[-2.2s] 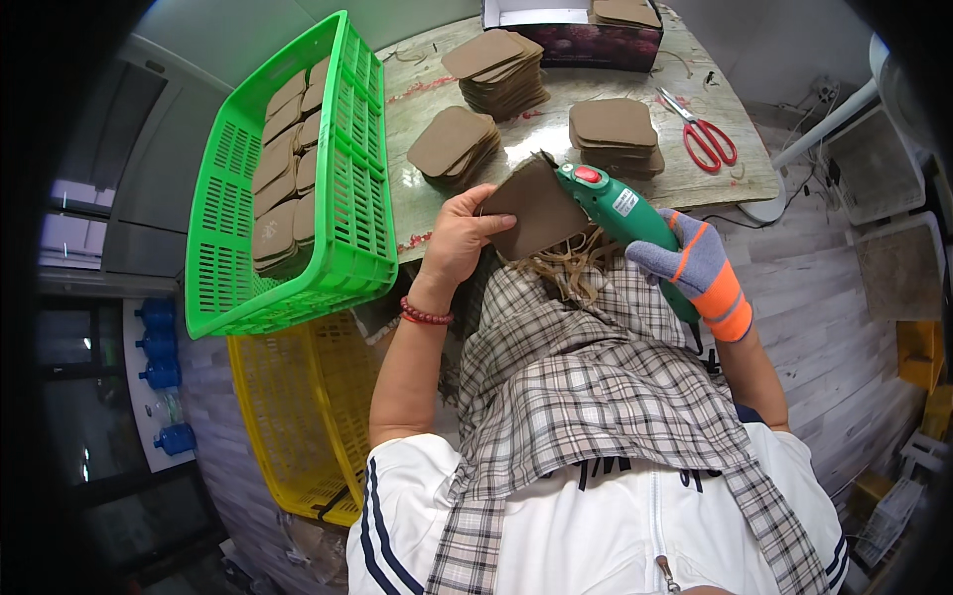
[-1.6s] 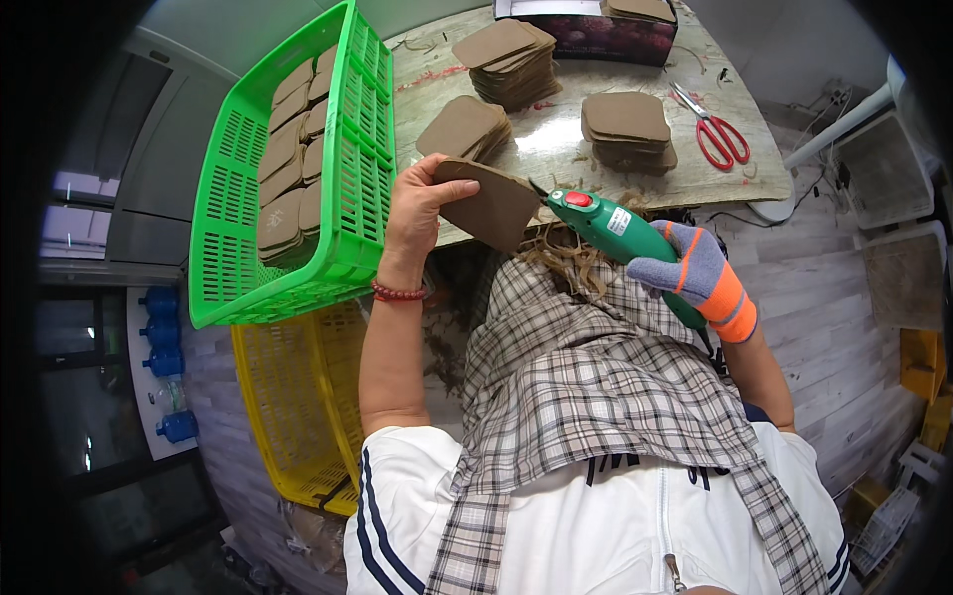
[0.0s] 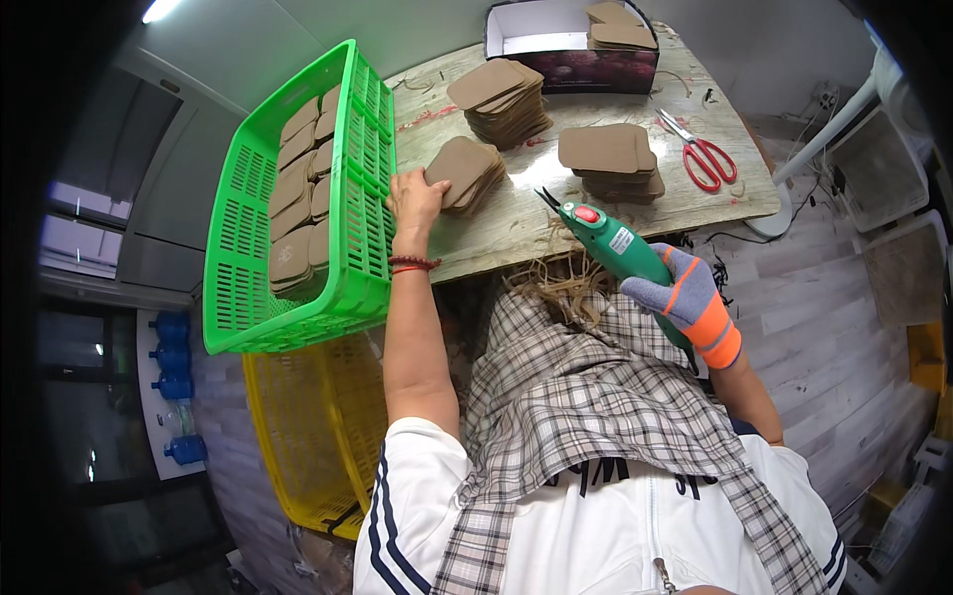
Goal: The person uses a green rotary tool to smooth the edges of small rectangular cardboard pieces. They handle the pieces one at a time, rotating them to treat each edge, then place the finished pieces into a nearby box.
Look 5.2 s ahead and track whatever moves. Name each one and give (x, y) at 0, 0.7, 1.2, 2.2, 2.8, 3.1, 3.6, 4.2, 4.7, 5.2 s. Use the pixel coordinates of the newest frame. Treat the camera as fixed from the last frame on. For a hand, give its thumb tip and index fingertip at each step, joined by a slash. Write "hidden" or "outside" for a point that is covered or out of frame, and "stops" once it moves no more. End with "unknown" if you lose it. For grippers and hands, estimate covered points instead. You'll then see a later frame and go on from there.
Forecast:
green electric cutting tool: (622, 253) (629, 235) (641, 227) (620, 250) (606, 264) (602, 271) (600, 269) (623, 258) (615, 257) (618, 243)
brown rectangular piece: (456, 168) (490, 148) (539, 160) (526, 229) (478, 238) (486, 246) (526, 285) (599, 145) stops
brown rectangular piece: hidden (454, 174) (454, 174) (454, 174) (454, 174) (454, 174) (454, 174) (454, 174) (462, 164) (471, 163)
left hand: (448, 185)/(420, 169) (500, 166)/(487, 150) (548, 184)/(534, 165) (508, 243)/(513, 217) (463, 223)/(458, 207) (471, 231)/(470, 213) (530, 269)/(542, 237) (547, 134)/(531, 112) (466, 178)/(431, 164) (481, 174)/(467, 158)
right hand: (624, 287)/(631, 258) (625, 268)/(636, 250) (636, 258)/(648, 244) (624, 284)/(630, 259) (614, 294)/(618, 274) (610, 302)/(614, 281) (604, 304)/(610, 278) (625, 298)/(633, 265) (614, 287)/(624, 262) (616, 273)/(628, 255)

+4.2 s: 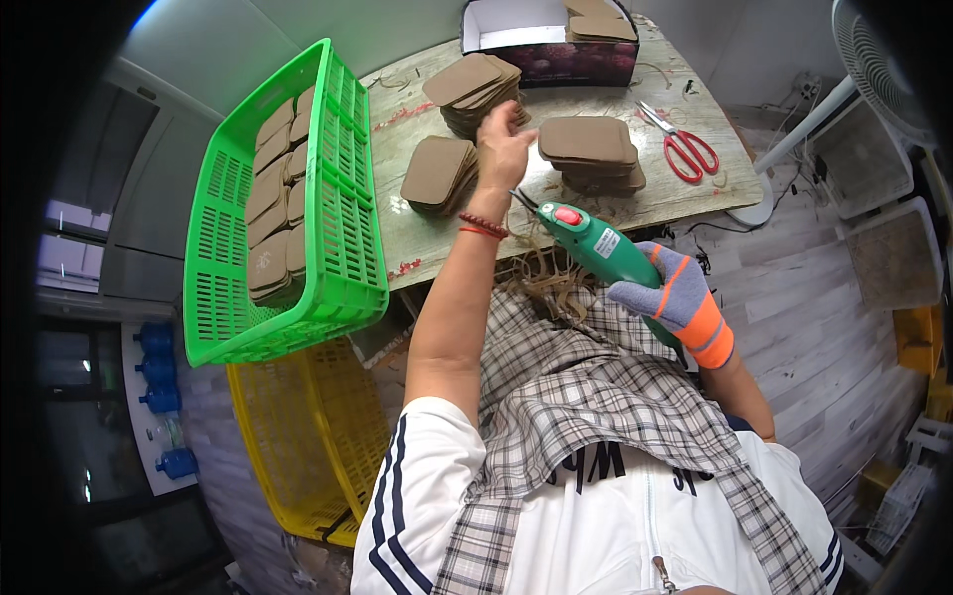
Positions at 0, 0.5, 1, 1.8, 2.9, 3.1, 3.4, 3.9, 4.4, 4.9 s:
green electric cutting tool: (608, 253) (599, 252) (602, 237) (624, 219) (597, 256) (589, 263) (582, 271) (585, 263) (597, 264) (594, 258)
brown rectangular piece: (435, 170) (439, 161) (449, 160) (526, 192) (480, 253) (458, 246) (474, 258) (506, 273) (580, 135) (580, 135)
left hand: (526, 128)/(509, 106) (444, 175)/(407, 162) (458, 171)/(444, 155) (535, 210)/(524, 188) (468, 249)/(464, 231) (444, 227)/(433, 213) (466, 236)/(461, 222) (502, 241)/(504, 212) (523, 125)/(500, 95) (428, 181)/(401, 169)
right hand: (611, 294)/(617, 260) (598, 283)/(608, 257) (600, 269)/(611, 249) (619, 253)/(628, 239) (600, 289)/(605, 266) (595, 298)/(602, 274) (587, 306)/(593, 279) (590, 300)/(596, 270) (599, 304)/(608, 267) (595, 296)/(603, 263)

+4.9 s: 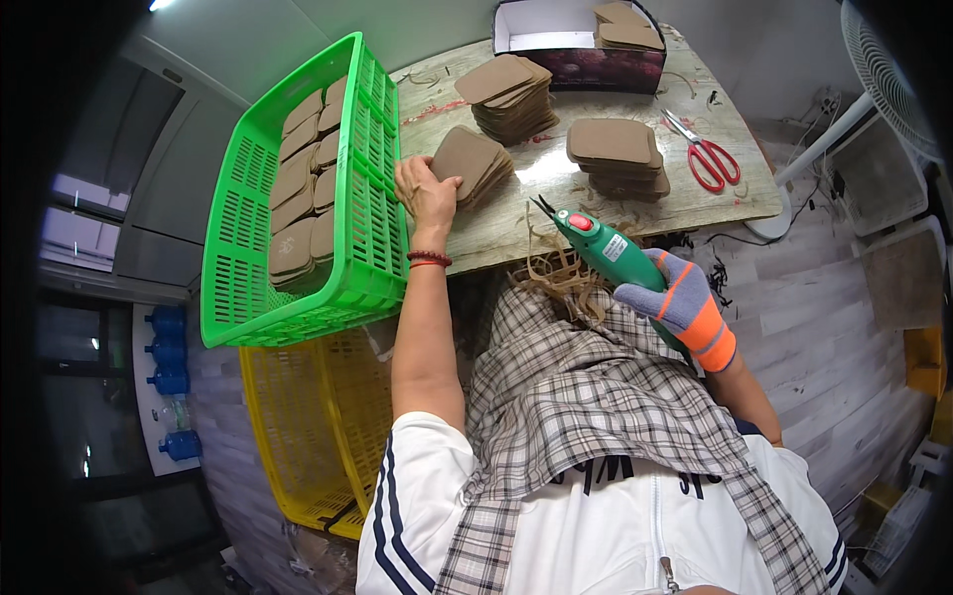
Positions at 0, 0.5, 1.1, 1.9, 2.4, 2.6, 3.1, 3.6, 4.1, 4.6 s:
green electric cutting tool: (618, 259) (628, 235) (641, 227) (638, 247) (624, 252) (619, 258) (608, 268) (607, 264) (617, 266) (618, 260)
brown rectangular piece: (463, 161) (479, 155) (542, 158) (528, 201) (523, 240) (496, 233) (508, 246) (538, 291) (605, 134) (615, 144)
left hand: (457, 177)/(431, 163) (491, 169)/(475, 156) (550, 176)/(538, 159) (510, 219)/(510, 191) (505, 245)/(511, 221) (482, 223)/(477, 205) (499, 229)/(501, 213) (537, 261)/(549, 230) (576, 122)/(575, 103) (456, 185)/(431, 165)
right hand: (618, 295)/(627, 264) (624, 269)/(635, 250) (637, 260)/(647, 245) (639, 277)/(645, 257) (627, 283)/(631, 263) (623, 290)/(629, 268) (615, 302)/(620, 277) (609, 301)/(616, 271) (620, 305)/(627, 271) (617, 296)/(626, 265)

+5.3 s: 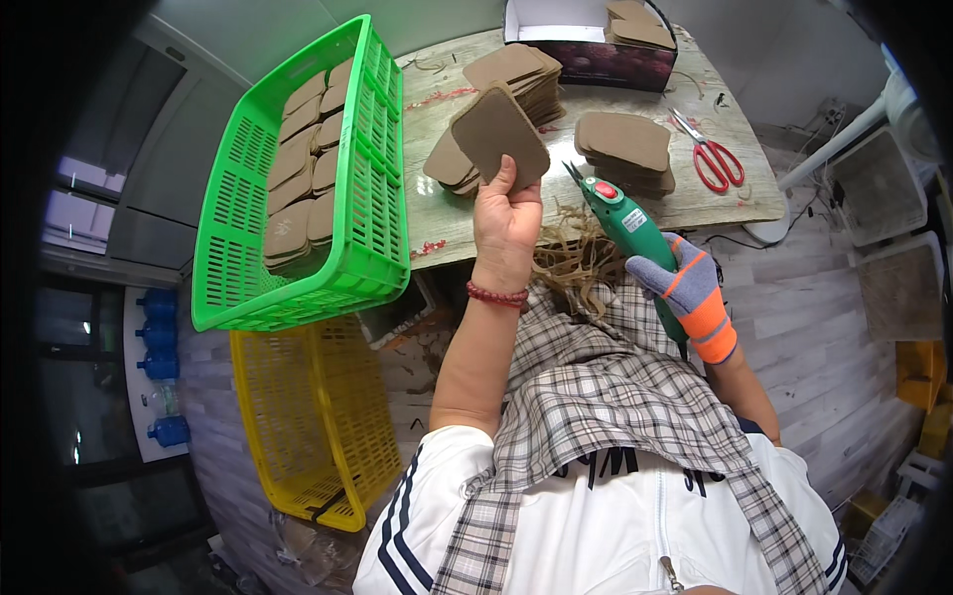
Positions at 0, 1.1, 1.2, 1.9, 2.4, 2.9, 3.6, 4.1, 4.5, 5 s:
green electric cutting tool: (636, 234) (649, 229) (644, 236) (626, 253) (609, 265) (611, 261) (624, 265) (624, 252) (637, 232) (645, 227)
brown rectangular piece: (499, 138) (548, 193) (537, 195) (517, 236) (514, 242) (537, 261) (623, 138) stops
brown rectangular piece: (447, 161) (447, 161) (447, 161) (447, 161) (447, 161) (447, 161) (447, 161) (454, 144) (496, 144) (548, 149)
left hand: (504, 156)/(493, 140) (540, 212)/(533, 187) (524, 213)/(519, 188) (501, 232)/(503, 209) (504, 223)/(501, 207) (531, 236)/(539, 205) (497, 131)/(477, 101) (449, 157)/(420, 151) (500, 159)/(480, 144) (549, 169)/(534, 148)
right hand: (629, 266)/(643, 246) (647, 262)/(653, 247) (643, 269)/(650, 252) (630, 284)/(633, 261) (613, 299)/(621, 272) (614, 298)/(621, 268) (626, 304)/(633, 269) (622, 286)/(631, 259) (631, 264)/(644, 246) (641, 259)/(650, 246)

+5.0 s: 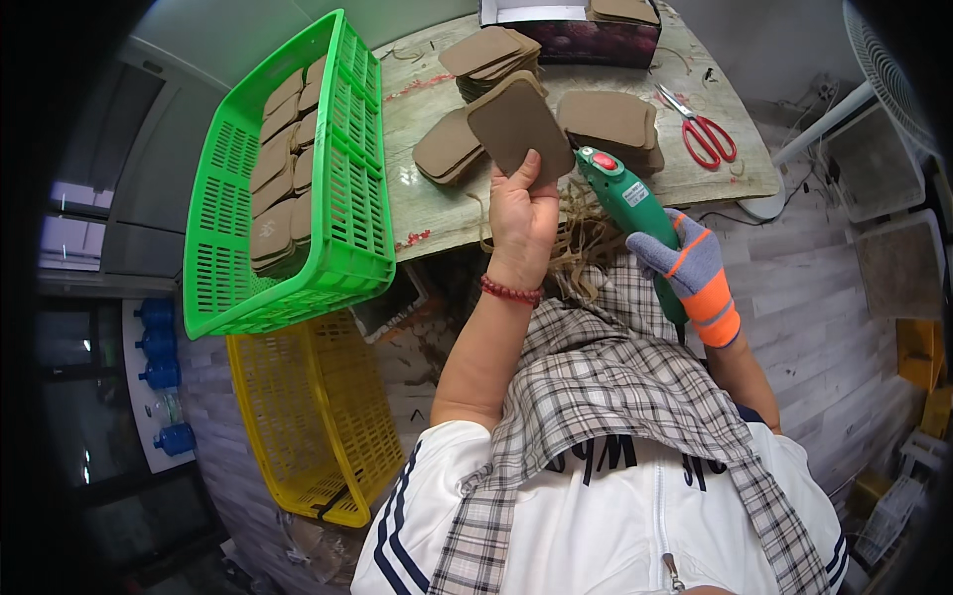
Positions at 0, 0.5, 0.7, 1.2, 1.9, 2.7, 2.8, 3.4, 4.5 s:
green electric cutting tool: (633, 207) (649, 199) (637, 215) (618, 225) (598, 249) (606, 248) (608, 246) (607, 239) (630, 210)
brown rectangular piece: (521, 131) (546, 171) (520, 172) (523, 214) (484, 226) (537, 117) (552, 111) (600, 113) (600, 113)
brown rectangular piece: (447, 144) (447, 144) (447, 144) (447, 144) (447, 144) (447, 144) (447, 144) (455, 141) (503, 123)
left hand: (530, 152)/(513, 131) (550, 191)/(537, 162) (510, 193)/(504, 163) (500, 230)/(507, 199) (475, 208)/(471, 192) (506, 113)/(503, 95) (523, 106)/(519, 86) (445, 162)/(418, 137) (517, 147)/(500, 129)
right hand: (629, 240)/(638, 226) (647, 232)/(654, 223) (641, 248)/(646, 230) (620, 262)/(626, 238) (604, 287)/(611, 259) (609, 290)/(618, 249) (610, 290)/(619, 249) (609, 276)/(618, 244) (624, 245)/(634, 227)

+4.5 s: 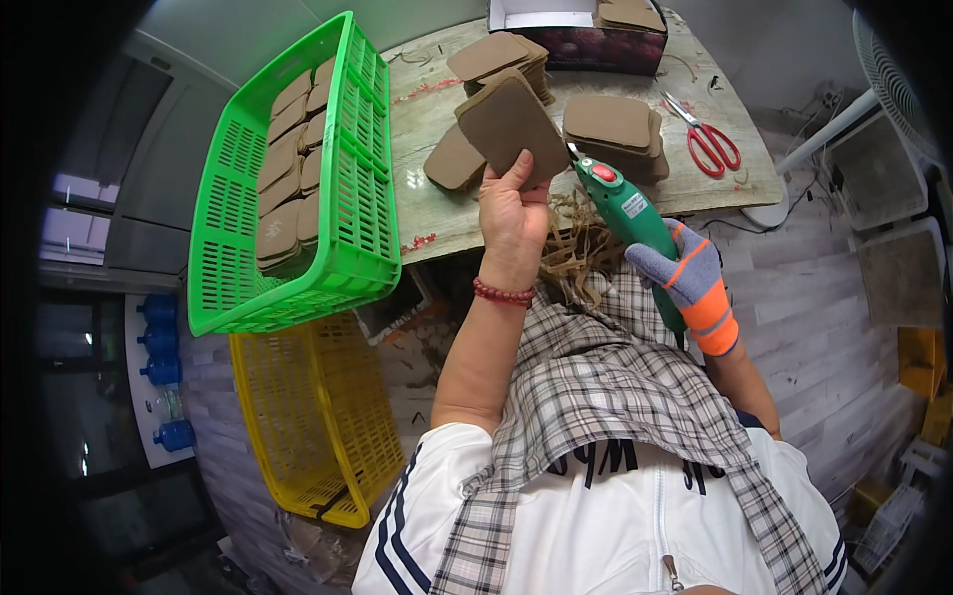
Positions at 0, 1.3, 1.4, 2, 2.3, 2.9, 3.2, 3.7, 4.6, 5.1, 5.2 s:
green electric cutting tool: (634, 217) (618, 236) (618, 237) (604, 254) (599, 261) (600, 255) (606, 259) (614, 249) (618, 235) stops
brown rectangular piece: (512, 129) (523, 224) (519, 231) (469, 234) (479, 234) (522, 285) (512, 142) (605, 115) stops
left hand: (524, 153)/(508, 135) (501, 240)/(512, 211) (499, 243)/(510, 214) (458, 226)/(451, 202) (469, 217)/(459, 197) (527, 242)/(531, 214) (490, 130)/(491, 116) (460, 153)/(431, 131) (462, 162)/(442, 141) (463, 157)/(439, 150) (461, 156)/(438, 156)
right hand: (628, 252)/(639, 234) (622, 272)/(626, 248) (623, 272)/(626, 249) (612, 293)/(616, 264) (606, 299)/(611, 266) (606, 294)/(611, 261) (610, 301)/(618, 260) (615, 289)/(623, 252) (617, 268)/(626, 244) stops

